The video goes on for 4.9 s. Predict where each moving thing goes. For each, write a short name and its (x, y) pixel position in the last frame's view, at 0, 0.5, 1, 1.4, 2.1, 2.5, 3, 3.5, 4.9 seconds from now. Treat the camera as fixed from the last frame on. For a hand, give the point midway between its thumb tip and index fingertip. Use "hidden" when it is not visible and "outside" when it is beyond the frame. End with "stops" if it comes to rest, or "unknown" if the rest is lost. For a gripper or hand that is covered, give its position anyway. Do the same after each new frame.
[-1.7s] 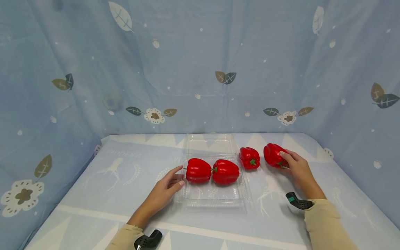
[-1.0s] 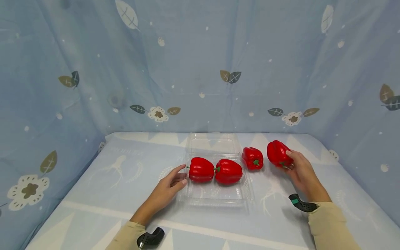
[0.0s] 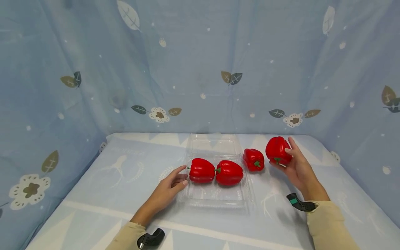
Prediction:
red bell pepper: (279, 151) (272, 153) (269, 152) (265, 153) (255, 157) (251, 160) (245, 162) (240, 166) (236, 163)
right hand: (283, 142) (277, 145) (273, 142) (268, 143) (257, 144) (250, 150) (244, 153) (240, 156) (235, 155)

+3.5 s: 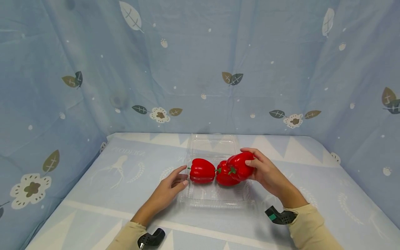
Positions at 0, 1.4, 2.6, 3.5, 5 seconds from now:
red bell pepper: (241, 166) (236, 163) (220, 171) (209, 183) (202, 187)
right hand: (241, 156) (236, 155) (220, 171) (208, 179) (203, 183)

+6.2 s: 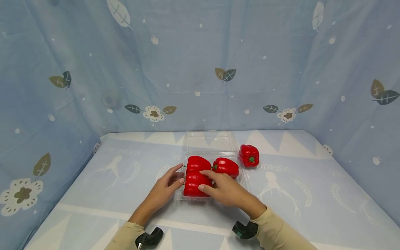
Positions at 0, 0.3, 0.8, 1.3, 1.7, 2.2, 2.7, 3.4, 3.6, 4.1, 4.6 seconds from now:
right hand: (198, 181) (198, 182) (198, 183) (200, 182) (213, 169) (239, 150) (259, 146) (253, 150) (250, 152) (246, 156) (247, 157)

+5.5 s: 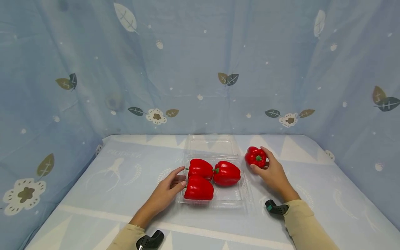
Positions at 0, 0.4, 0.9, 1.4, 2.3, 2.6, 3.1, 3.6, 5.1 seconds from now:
red bell pepper: (256, 158) (258, 157) (260, 156) (262, 156) (262, 159) (261, 160) (260, 159) (259, 159) (243, 160)
right hand: (254, 156) (259, 155) (262, 151) (263, 151) (264, 152) (263, 153) (263, 151) (263, 150) (246, 156)

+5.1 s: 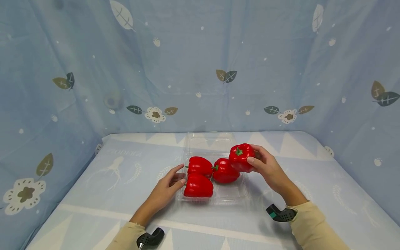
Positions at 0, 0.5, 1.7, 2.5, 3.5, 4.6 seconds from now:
red bell pepper: (242, 158) (238, 161) (229, 173) (228, 182) stops
right hand: (244, 154) (240, 155) (227, 168) (218, 178) (219, 183) (222, 182)

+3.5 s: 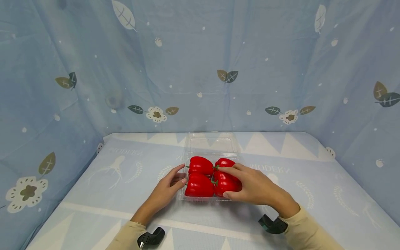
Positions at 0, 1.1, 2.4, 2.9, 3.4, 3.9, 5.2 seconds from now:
right hand: (220, 183) (223, 182) (224, 185) (223, 185) (224, 184) (229, 175) (241, 146)

